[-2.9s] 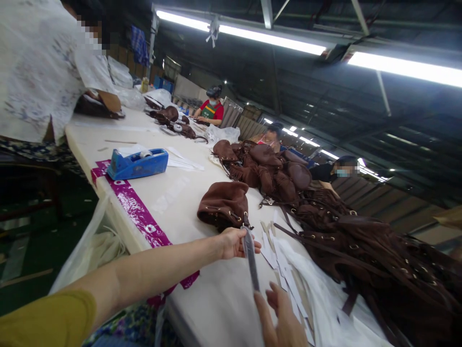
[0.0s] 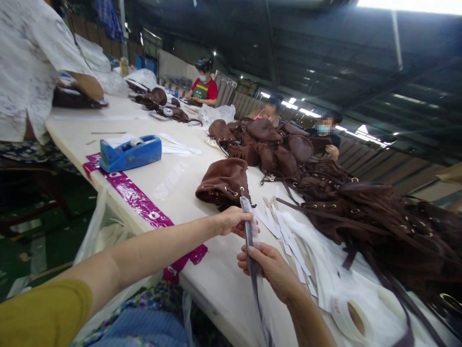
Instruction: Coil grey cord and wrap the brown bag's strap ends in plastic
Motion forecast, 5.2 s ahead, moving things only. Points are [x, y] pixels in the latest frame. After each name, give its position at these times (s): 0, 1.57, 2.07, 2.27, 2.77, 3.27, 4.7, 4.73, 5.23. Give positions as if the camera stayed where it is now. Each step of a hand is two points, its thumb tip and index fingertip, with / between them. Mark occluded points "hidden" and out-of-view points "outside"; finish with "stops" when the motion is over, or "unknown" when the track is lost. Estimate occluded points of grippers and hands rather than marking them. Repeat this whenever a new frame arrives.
grey plastic-wrapped strap: [253, 270] [288, 325] [281, 310] [287, 300] [268, 287] [251, 277] [246, 214] [246, 212] [242, 241]
right hand: [246, 244]/[243, 250] outside unknown

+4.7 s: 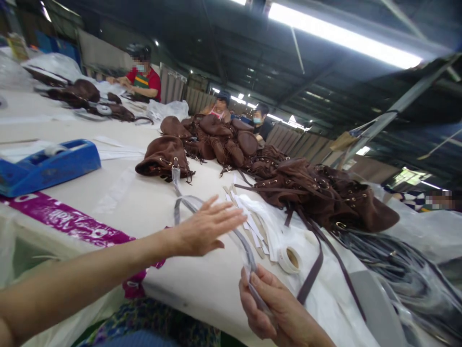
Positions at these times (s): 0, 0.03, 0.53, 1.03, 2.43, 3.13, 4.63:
grey plastic-wrapped strap: [199, 207] [199, 205] [200, 233] [213, 259] [207, 228] [202, 226] [198, 218]
left hand: [221, 240]/[241, 219] [226, 240]/[243, 225] [206, 216]/[210, 218] unknown
right hand: [247, 273]/[244, 284] [247, 272]/[244, 282] [259, 274]/[251, 281] [248, 264]/[240, 268] [252, 264]/[245, 273] [254, 261]/[245, 267] [230, 284]/[237, 291]

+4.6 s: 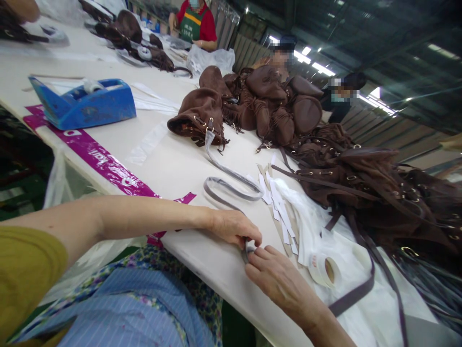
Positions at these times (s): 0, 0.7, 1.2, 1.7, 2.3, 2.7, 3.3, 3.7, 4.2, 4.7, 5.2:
grey plastic-wrapped strap: [224, 191] [231, 185] [231, 187] [229, 191] [228, 198] [233, 211] [243, 221] [242, 219] [246, 220] [244, 212] [252, 205]
left hand: [245, 248]/[253, 253] [246, 254]/[250, 257] [243, 267]/[252, 260] [249, 260]/[248, 260] [254, 281]/[247, 279] [238, 293]/[248, 293] [245, 298]/[252, 296] [258, 308]/[268, 300] [258, 302]/[265, 300] [245, 257]/[256, 262] [247, 250]/[261, 253]
right hand: [247, 270]/[254, 281] [255, 262]/[251, 263] [259, 271]/[248, 272] [270, 271]/[257, 261] [261, 271]/[252, 260] [261, 303]/[256, 300] [274, 318]/[265, 315] [270, 316]/[265, 306] [275, 315]/[268, 276] [273, 292]/[248, 266] [270, 285]/[273, 250]

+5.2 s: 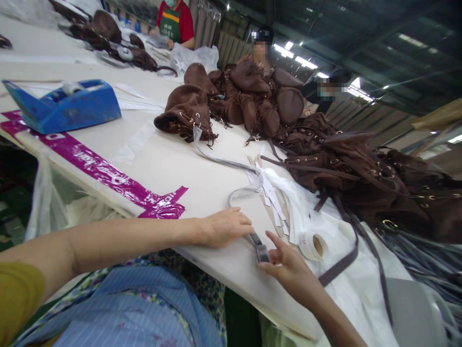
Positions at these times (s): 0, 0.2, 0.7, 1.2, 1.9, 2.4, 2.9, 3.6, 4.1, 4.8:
grey plastic-wrapped strap: [242, 193] [254, 197] [257, 200] [260, 204] [252, 210] [249, 204] [257, 205] [250, 208] [253, 209] [256, 209]
left hand: [239, 235]/[253, 236] [241, 242]/[257, 246] [268, 278]/[269, 284] [272, 274]/[269, 274] [253, 279]/[258, 280] [257, 252]/[258, 259] [270, 266]/[273, 277] [263, 272]/[267, 274] [272, 271]/[270, 270] [264, 262]/[263, 261]
right hand: [263, 264]/[265, 233] [268, 262]/[265, 239] [280, 266]/[269, 249] [284, 264]/[284, 258] [277, 268]/[274, 275] [273, 279]/[273, 290] [278, 291]/[269, 295] [274, 281]/[268, 278] [285, 278]/[272, 266] [272, 268]/[267, 270]

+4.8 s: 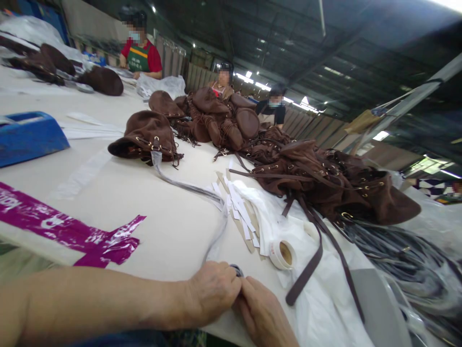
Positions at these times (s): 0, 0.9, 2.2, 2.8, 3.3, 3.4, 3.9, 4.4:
grey plastic-wrapped strap: [222, 227] [215, 227] [206, 233] [196, 244] [184, 257] [230, 280] [229, 276] [225, 272]
left hand: [232, 286]/[231, 285] [223, 284]/[224, 284] [225, 287]/[230, 280] [224, 298]/[229, 287] [224, 296]/[223, 293] [222, 290]/[222, 284] [220, 284]/[221, 279] [215, 272]/[215, 274]
right hand: [241, 291]/[236, 294] [238, 287]/[231, 287] [237, 285]/[235, 287] [235, 296]/[236, 302] [235, 297]/[234, 302] [237, 298]/[234, 301] [235, 292]/[233, 296] [231, 287]/[230, 291]

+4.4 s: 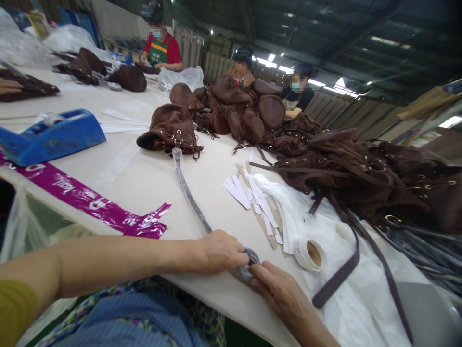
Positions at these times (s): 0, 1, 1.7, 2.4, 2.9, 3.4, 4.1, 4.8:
grey plastic-wrapped strap: [247, 264] [235, 249] [231, 242] [228, 234] [228, 228] [220, 229] [216, 224] [207, 210]
brown leather bucket bag: [170, 129] [170, 129] [168, 130] [168, 134] [169, 133] [170, 136] [170, 140] [170, 140]
left hand: [237, 263]/[237, 265] [228, 257]/[228, 251] [218, 242]/[235, 235] [220, 241]/[226, 238] [223, 235]/[220, 237] [211, 231]/[217, 227] [209, 227]/[212, 223] [200, 213]/[201, 213]
right hand: [253, 280]/[251, 283] [240, 262]/[238, 264] [237, 254]/[236, 257] [229, 247]/[229, 252] [234, 241]/[225, 234] [224, 240]/[221, 241] [221, 233]/[217, 237] [212, 219]/[211, 222]

